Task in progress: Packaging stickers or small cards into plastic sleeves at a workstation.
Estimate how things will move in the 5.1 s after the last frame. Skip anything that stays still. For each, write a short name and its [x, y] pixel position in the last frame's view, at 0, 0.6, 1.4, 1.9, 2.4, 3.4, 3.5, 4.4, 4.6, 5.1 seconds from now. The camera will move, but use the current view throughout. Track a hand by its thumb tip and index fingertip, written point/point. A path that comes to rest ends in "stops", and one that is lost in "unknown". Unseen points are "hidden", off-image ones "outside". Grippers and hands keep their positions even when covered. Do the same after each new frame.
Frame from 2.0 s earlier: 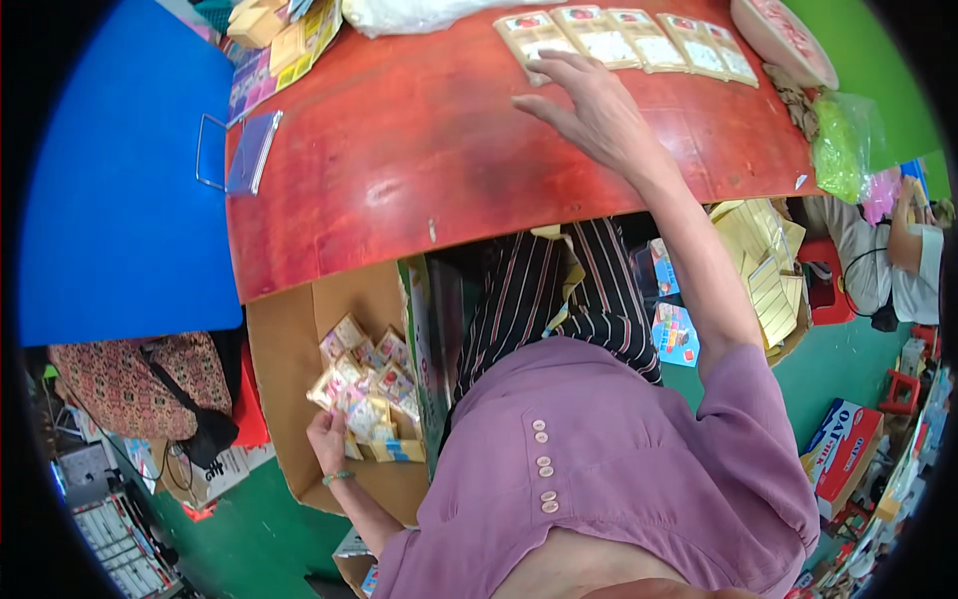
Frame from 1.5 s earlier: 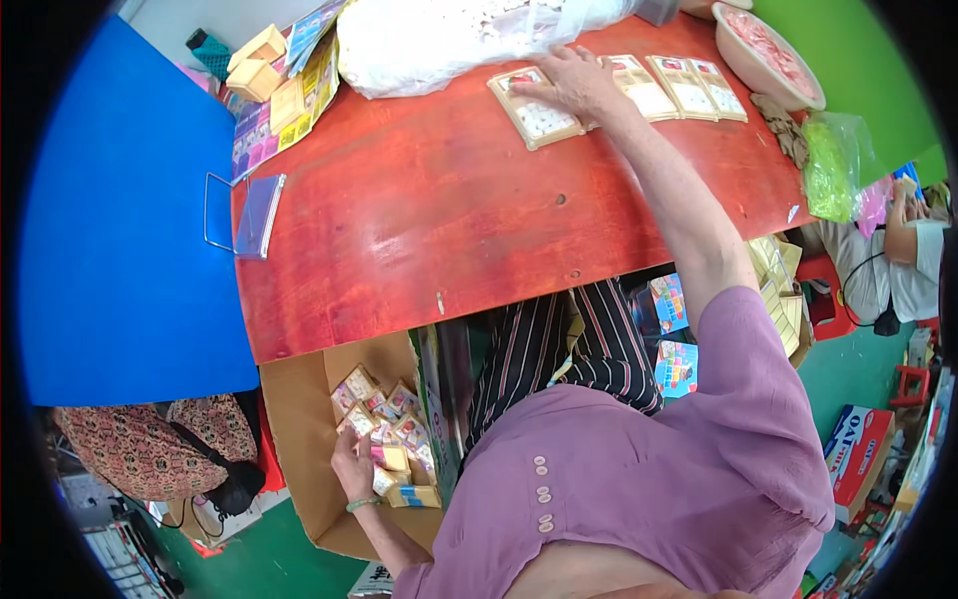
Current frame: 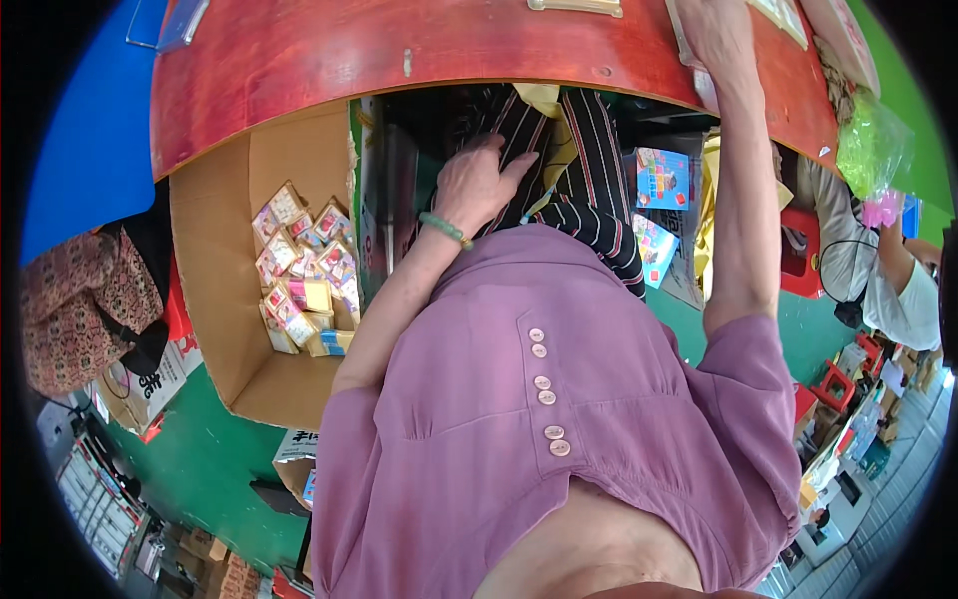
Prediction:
beige toy box with white pieces: [690, 37] [721, 81] [721, 81] hidden hidden hidden hidden hidden hidden hidden
yellow sticker sheet: [539, 99] [530, 106] [499, 144] [515, 150] [502, 141] [494, 139] [494, 140] [501, 143] stops
left hand: [530, 157]/[498, 145] [541, 198]/[532, 199] [476, 181]/[478, 177] [480, 162]/[482, 161] [483, 185]/[484, 188] [475, 189]/[481, 193] [476, 189]/[482, 193] [488, 196]/[493, 200] stops
right hand: outside [570, 161]/[579, 133] [522, 202]/[527, 161] [520, 217]/[517, 178] [510, 187]/[509, 162] [495, 192]/[490, 172] [496, 192]/[491, 172] [504, 200]/[500, 188] stops

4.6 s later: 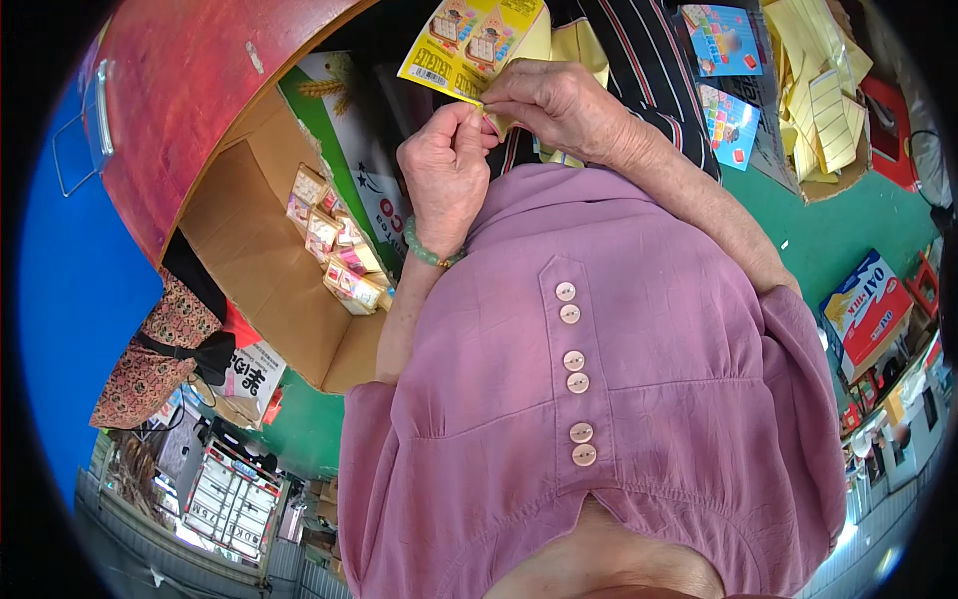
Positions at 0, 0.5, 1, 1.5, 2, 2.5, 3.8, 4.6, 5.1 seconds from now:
yellow sticker sheet: [479, 45] [486, 44] [482, 51] [483, 58] [495, 70] [498, 73] [501, 72] [519, 73] [516, 76]
left hand: [475, 113]/[483, 116] [483, 112]/[485, 115] [481, 119]/[490, 121] [486, 122]/[497, 126] [469, 135]/[494, 138] [485, 143]/[506, 144] [495, 138]/[516, 141] [514, 145]/[526, 152] [513, 148]/[527, 153]
right hand: [498, 115]/[490, 98] [510, 114]/[498, 97] [501, 117]/[497, 105] [507, 120]/[496, 105] [512, 138]/[503, 122] [517, 139]/[505, 123] [524, 136]/[516, 125] [535, 144]/[535, 133] [534, 146]/[527, 132]

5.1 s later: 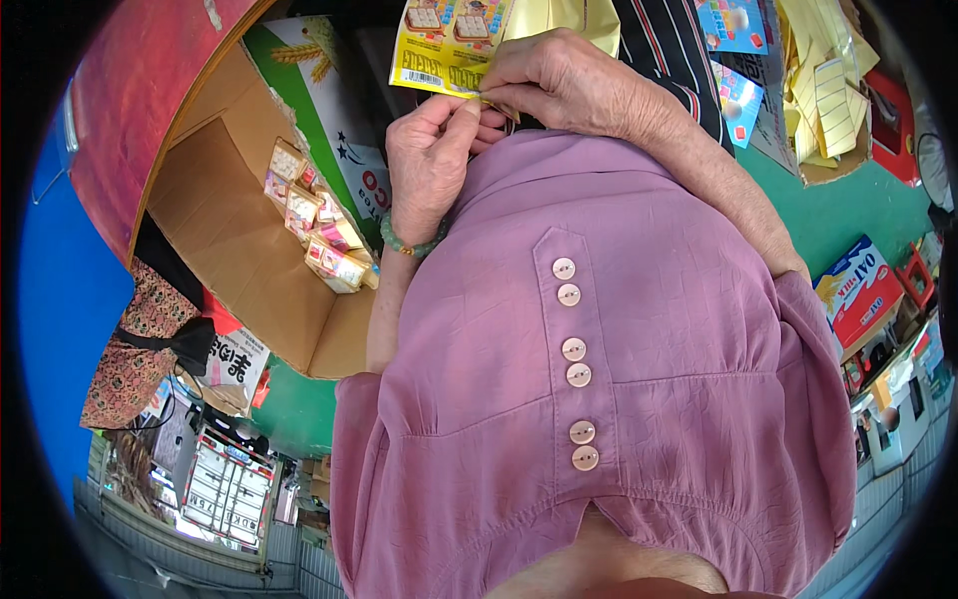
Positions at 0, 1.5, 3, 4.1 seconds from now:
right hand: [497, 98]/[490, 85] [488, 94]/[485, 85] [501, 91]/[492, 88] [508, 84]/[511, 80]

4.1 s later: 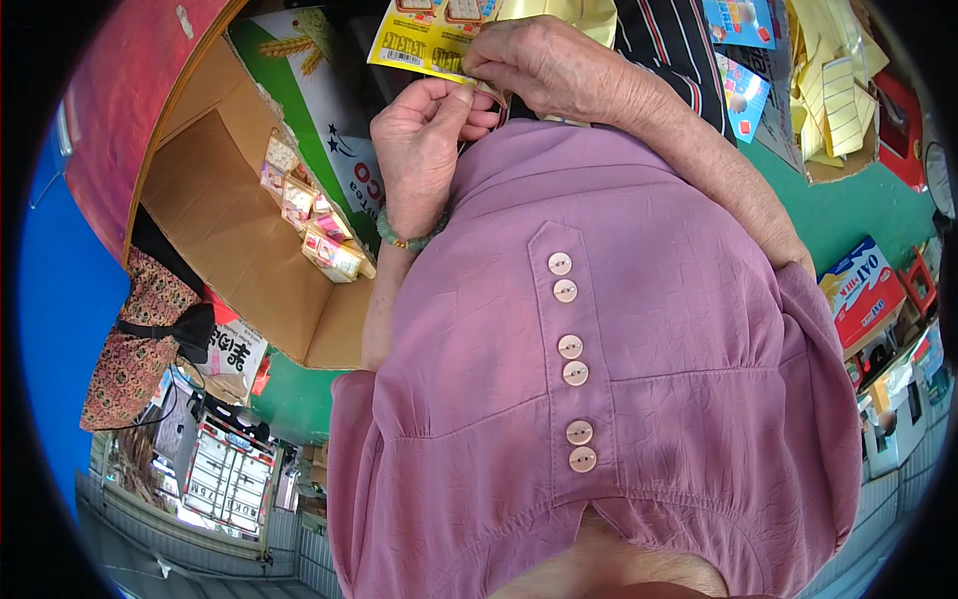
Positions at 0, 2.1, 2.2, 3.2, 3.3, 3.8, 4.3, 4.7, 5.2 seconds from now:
yellow sticker sheet: [455, 22] [437, 32] [437, 32] [435, 38] [434, 39] [440, 39] [444, 37] stops
right hand: [493, 74]/[497, 71] [483, 84]/[447, 74] [483, 85]/[447, 75] [498, 82]/[488, 75] [499, 84]/[490, 75] [506, 78]/[501, 74] [496, 81]/[490, 73] [512, 89]/[495, 79] [513, 86]/[500, 76]

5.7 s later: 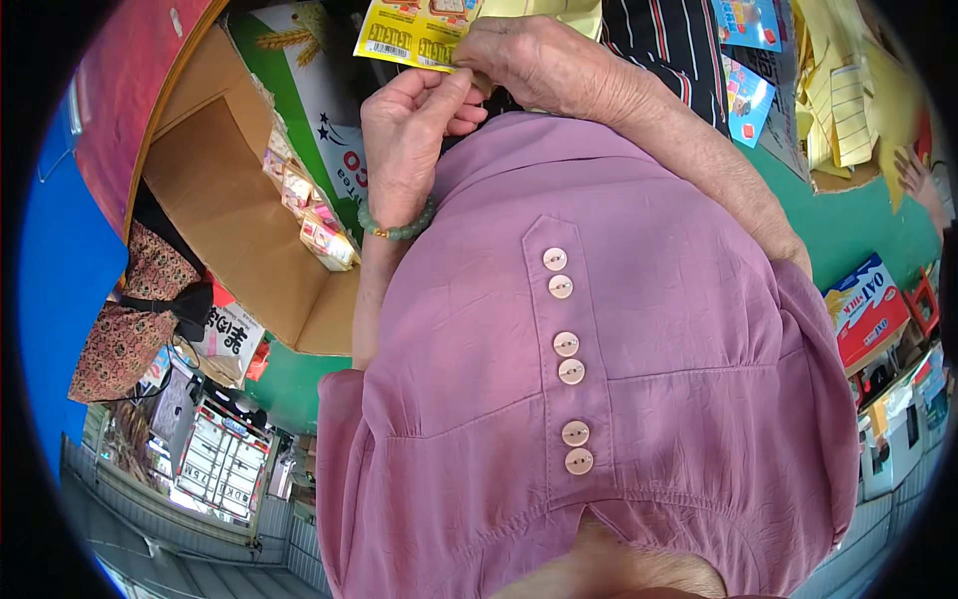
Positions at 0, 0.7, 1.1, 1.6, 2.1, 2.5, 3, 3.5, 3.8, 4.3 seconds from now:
left hand: [459, 72]/[469, 80] [430, 75]/[444, 76] [436, 83]/[448, 87] [450, 80]/[462, 84] [460, 79]/[470, 85] [466, 72]/[475, 78] stops

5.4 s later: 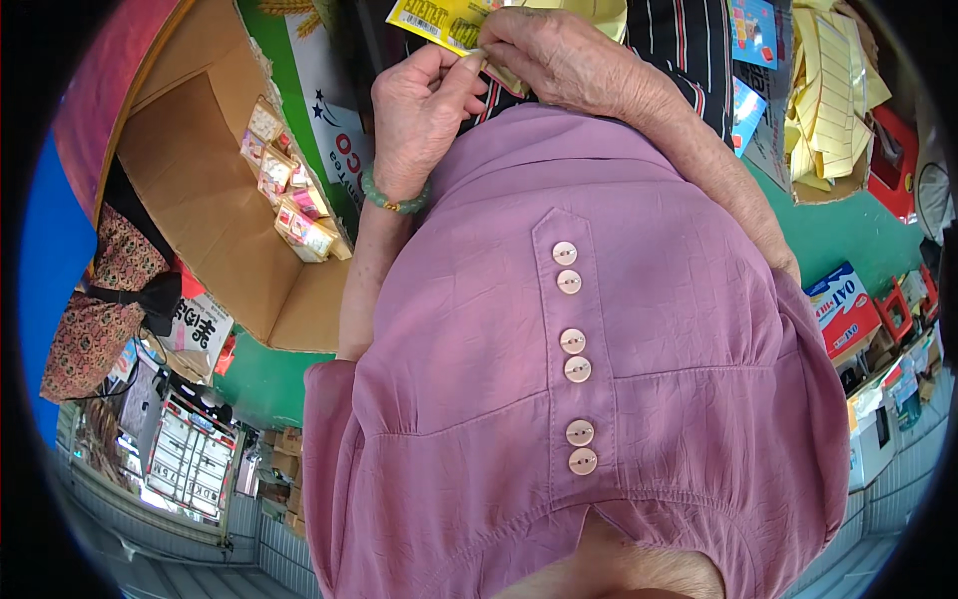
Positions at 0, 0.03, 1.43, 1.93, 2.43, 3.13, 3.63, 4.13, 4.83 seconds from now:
yellow sticker sheet: [452, 18] [451, 17] outside outside outside outside stops
long yellow sticker label: hidden hidden outside [816, 23] outside outside outside outside hidden
left hand: [479, 58]/[476, 70] [478, 59]/[476, 71] outside/[421, 1] outside outside outside/[568, 1] [415, 7]/[459, 22] outside unknown
right hand: [507, 61]/[516, 51] [508, 59]/[515, 49] [797, 2]/outside [862, 82]/[856, 73] [832, 56]/[812, 36] [587, 51]/[580, 24] outside outside unknown

